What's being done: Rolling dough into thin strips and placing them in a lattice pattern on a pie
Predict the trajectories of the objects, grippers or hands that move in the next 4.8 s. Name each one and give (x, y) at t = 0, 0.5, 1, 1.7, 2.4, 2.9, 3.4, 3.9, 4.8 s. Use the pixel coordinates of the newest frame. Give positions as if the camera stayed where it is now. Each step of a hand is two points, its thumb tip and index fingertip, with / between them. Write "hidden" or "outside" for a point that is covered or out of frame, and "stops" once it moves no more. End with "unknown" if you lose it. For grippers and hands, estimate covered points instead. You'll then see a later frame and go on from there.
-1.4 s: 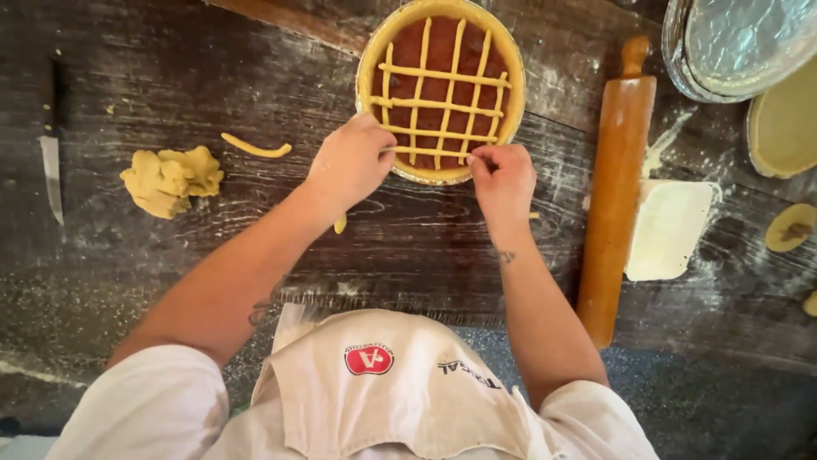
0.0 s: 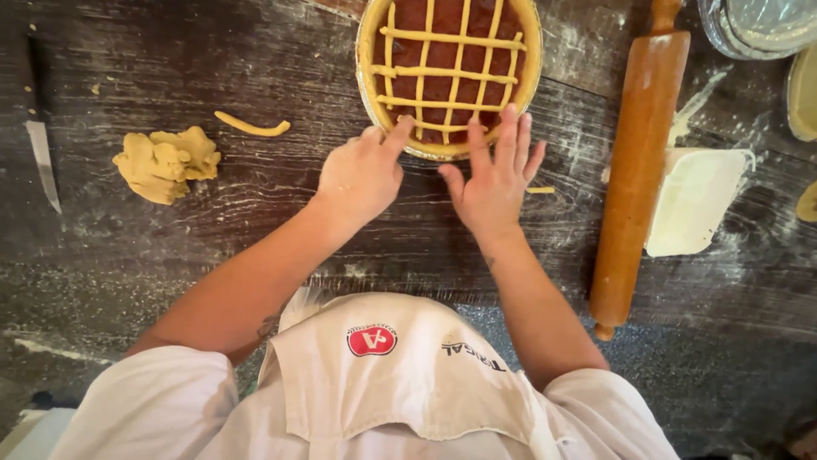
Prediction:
thin dough strip: hidden hidden hidden (425, 230) (437, 234) (428, 250) (429, 245) (431, 225) (440, 174)
left hand: (394, 165)/(411, 124) (393, 165)/(405, 128) (409, 191)/(422, 152) (399, 229)/(413, 215) (458, 289)/(441, 234) (441, 287)/(416, 239) (447, 299)/(422, 247) (451, 264)/(419, 211) (400, 181)/(400, 169)
right hand: (434, 169)/(467, 124) (410, 177)/(437, 121) (447, 185)/(481, 143) (452, 253)/(465, 232) (430, 268)/(445, 231) (433, 282)/(442, 244) (429, 294)/(449, 253) (440, 261)/(473, 222) (495, 183)/(491, 171)

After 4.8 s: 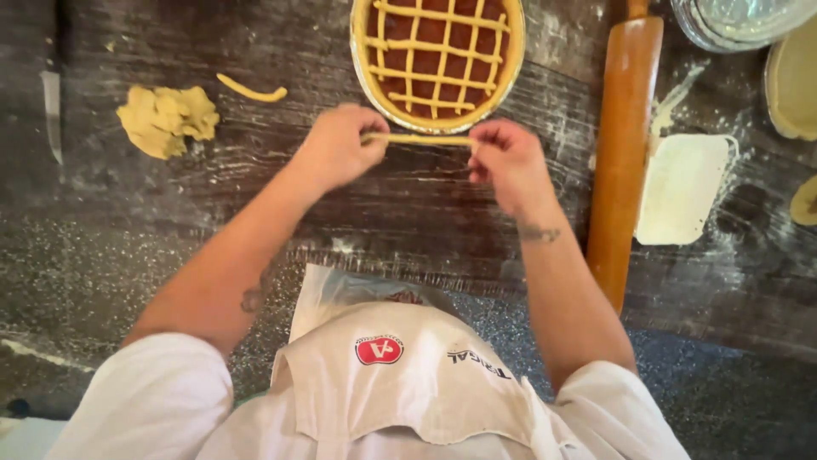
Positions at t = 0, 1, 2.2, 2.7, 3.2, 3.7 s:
thin dough strip: (424, 139) outside outside outside outside outside
left hand: (384, 142)/(385, 133) outside (410, 12)/outside (415, 16)/outside outside outside
right hand: (475, 146)/(472, 135) outside (449, 13)/outside (415, 18)/outside (478, 17)/outside (438, 276)/(426, 276)

